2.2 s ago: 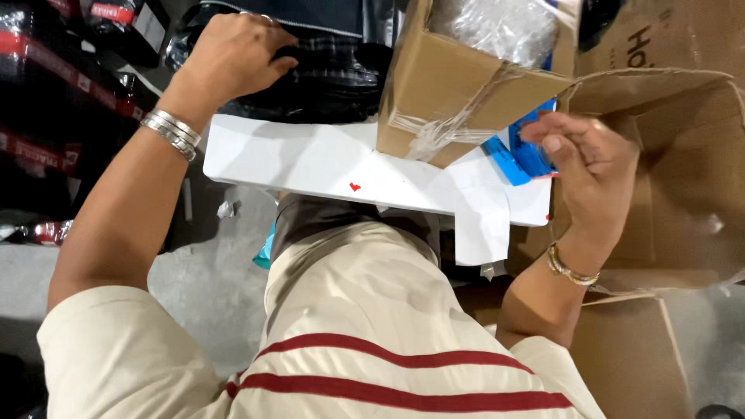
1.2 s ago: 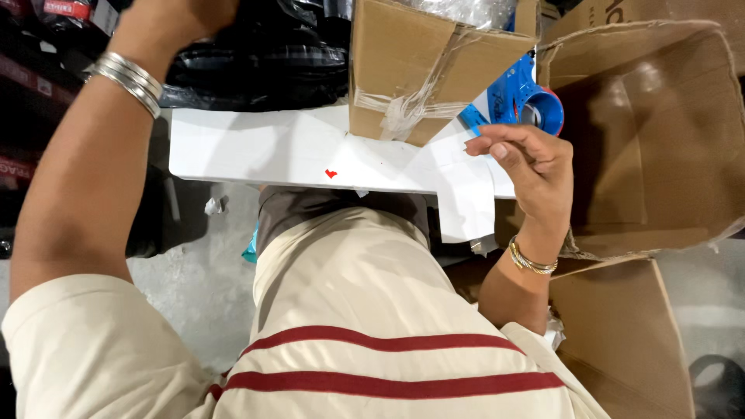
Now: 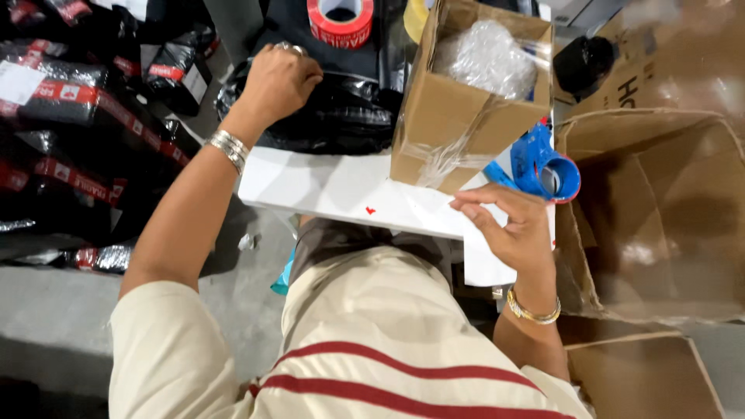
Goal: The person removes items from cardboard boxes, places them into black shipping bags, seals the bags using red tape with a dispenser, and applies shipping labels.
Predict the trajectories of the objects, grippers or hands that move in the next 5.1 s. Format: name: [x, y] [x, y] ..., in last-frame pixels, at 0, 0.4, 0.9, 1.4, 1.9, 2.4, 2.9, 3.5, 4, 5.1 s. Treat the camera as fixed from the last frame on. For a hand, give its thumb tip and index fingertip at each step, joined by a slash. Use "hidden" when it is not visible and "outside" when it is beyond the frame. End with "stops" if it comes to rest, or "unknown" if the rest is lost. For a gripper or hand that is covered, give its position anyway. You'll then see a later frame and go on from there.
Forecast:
black plastic shipping bag: hidden hidden [325, 101] [336, 106] [380, 162] [488, 269] [447, 182] [454, 172] [415, 162] [446, 92]
left hand: [322, 76]/[315, 75] [337, 93]/[335, 82] [340, 81]/[331, 75] [327, 86]/[336, 80] [404, 255]/[421, 241] [387, 232]/[374, 218] [370, 83]/[389, 76] [413, 13]/[422, 18] [340, 49]/[364, 50] [387, 120]/[387, 112]
right hand: [467, 205]/[462, 196] [459, 210]/[454, 201] [458, 214]/[452, 205] [447, 211]/[444, 199] [452, 240]/[431, 204] [666, 301]/[653, 270] [547, 194]/[553, 169] [506, 61]/[491, 60] [502, 65]/[487, 58] [477, 141]/[468, 135]

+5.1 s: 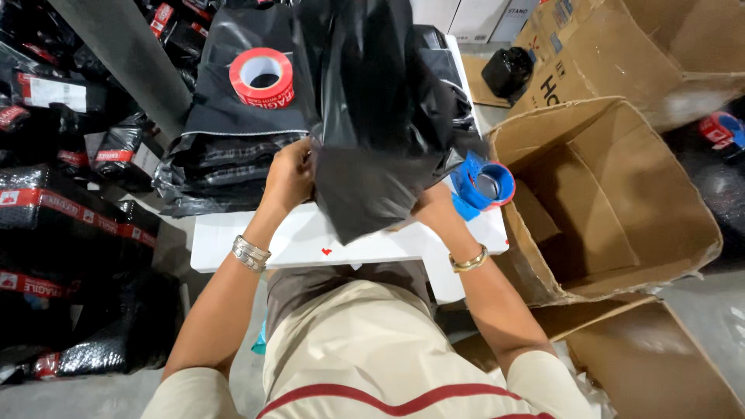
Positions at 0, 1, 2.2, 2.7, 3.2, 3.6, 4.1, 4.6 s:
black plastic shipping bag: [375, 128] [378, 132] [354, 154] [368, 184] [372, 187] [374, 198] [363, 204] [362, 200]
left hand: [324, 165]/[322, 157] [370, 190]/[329, 102] [340, 216]/[306, 161] [303, 259]/[294, 209] [341, 239]/[310, 181] [321, 256]/[301, 207] [304, 263]/[291, 231] [301, 267]/[292, 233]
right hand: [416, 164]/[407, 161] [409, 194]/[431, 120] [423, 200]/[398, 169] [435, 234]/[429, 204] [446, 240]/[436, 215] [432, 244]/[439, 213] [435, 257]/[435, 229] [368, 277]/[362, 271]

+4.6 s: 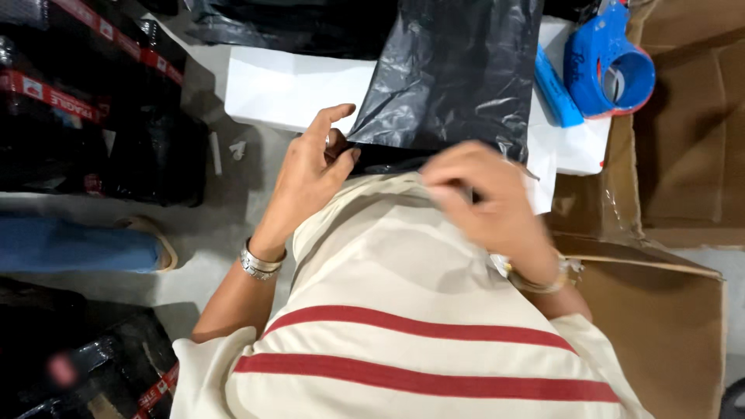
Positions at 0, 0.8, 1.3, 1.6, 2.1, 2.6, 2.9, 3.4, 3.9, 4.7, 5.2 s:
black plastic shipping bag: [454, 79] [465, 80] [453, 79] [458, 89] [478, 86] [484, 77] [490, 72] [497, 35] outside [518, 26] [521, 41]
blue tape dispenser with red tape: [608, 68] [608, 68] [608, 68] [608, 68] [608, 68] [608, 68] [608, 68] [608, 68] [608, 68] [608, 68] [623, 57]
left hand: [352, 152]/[349, 104] [338, 154]/[343, 105] [347, 155]/[351, 146] [341, 159]/[365, 142] [352, 159]/[378, 137] [356, 164]/[375, 153] [349, 143]/[370, 133] [345, 103]/[363, 96] [402, 38]/outside [515, 49]/outside outside
right hand: [439, 189]/[435, 180] [360, 173]/[361, 163] [416, 202]/[419, 199] [658, 227]/[656, 224] outside [566, 205]/[531, 182] [562, 172]/[547, 157] [567, 137]/[563, 127] [544, 83]/[555, 72] [512, 136]/[511, 78] [607, 104]/[651, 35]

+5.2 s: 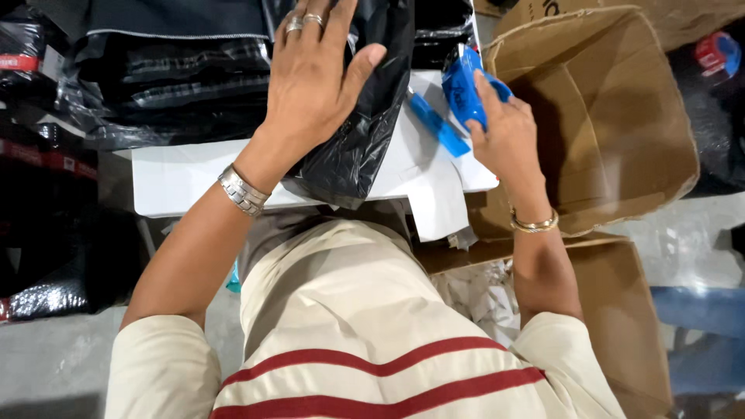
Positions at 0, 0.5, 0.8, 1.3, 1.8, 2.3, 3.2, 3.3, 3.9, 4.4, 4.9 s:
black plastic shipping bag: [352, 105] [301, 135] [301, 135] [301, 135] [333, 95] [325, 64] [302, 81] [301, 78] [311, 65] [310, 56] [280, 75]
blue tape dispenser with red tape: [475, 91] [461, 119] [436, 153] [508, 158] [428, 170] [430, 162] [408, 152] [407, 157] [440, 170] [442, 118] [480, 90]
left hand: [379, 58]/outside [397, 96]/[417, 42] [383, 129]/[382, 131] [181, 25]/[183, 43] [274, 113]/[257, 76] [351, 171]/[285, 80] [226, 149]/[276, 139] [212, 153]/[254, 152] [328, 171]/[346, 117] [339, 188]/[330, 152] [241, 136]/[175, 77]
right hand: [470, 129]/[478, 75] [481, 167]/[486, 136] [459, 198]/[461, 172] [561, 168]/[548, 142] [454, 176]/[450, 155] [460, 175]/[460, 151] [435, 149]/[426, 128] [430, 152]/[421, 133] [458, 166]/[448, 143] [429, 135]/[434, 101] [473, 116]/[489, 80]

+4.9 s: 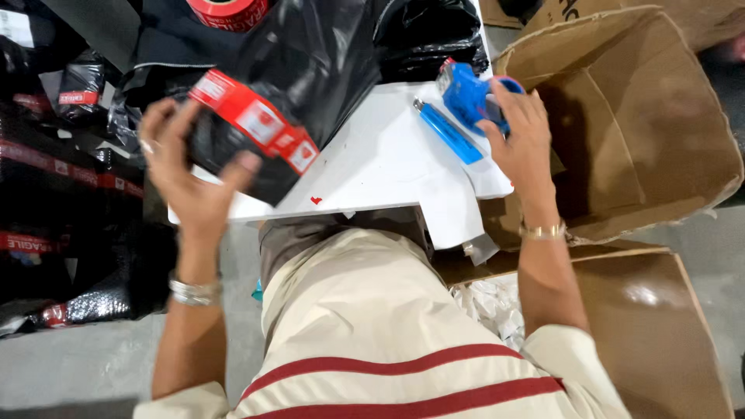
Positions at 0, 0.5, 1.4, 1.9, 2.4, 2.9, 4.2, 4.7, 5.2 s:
black plastic shipping bag: [279, 99] [316, 139] [265, 163] stops
blue tape dispenser with red tape: [477, 99] [467, 112] stops
white shipping label: [449, 209] [447, 210] [360, 114] [325, 91] [397, 100] [388, 99] [346, 111] [310, 121] [309, 132]
white label backing paper: hidden hidden hidden hidden hidden hidden [411, 100] [325, 184] [489, 95]
left hand: [253, 154]/[192, 104] [210, 112]/[207, 111] [340, 141]/[340, 144] [314, 119]/[320, 118] [348, 159]/[364, 137] [343, 147]/[351, 134] [293, 131]/[303, 124] [259, 101]/[243, 107] [270, 120]/[249, 117]
right hand: [480, 122]/[493, 86] [467, 210]/[463, 213] [399, 140]/[395, 142] [393, 165]/[394, 132] [362, 155]/[374, 156] [362, 161]/[364, 158] [462, 117]/[460, 110] [368, 175]/[366, 166] [530, 109]/[532, 110]

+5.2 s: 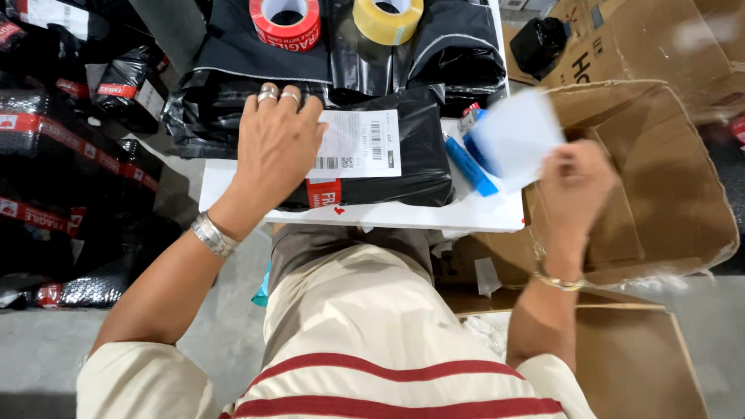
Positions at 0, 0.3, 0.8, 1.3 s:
black plastic shipping bag: [359, 151] [359, 151] [359, 151] [292, 194]
white shipping label: [353, 144] [354, 146] [354, 146] [351, 163]
white label backing paper: [518, 137] [610, 185] hidden hidden
left hand: [327, 127]/[310, 121] [346, 139]/[334, 103] [314, 139]/[302, 100] [293, 213]/[235, 171]
right hand: [554, 155]/[556, 156] [592, 172]/[614, 159] [385, 146]/[392, 101] [424, 177]/[441, 134]

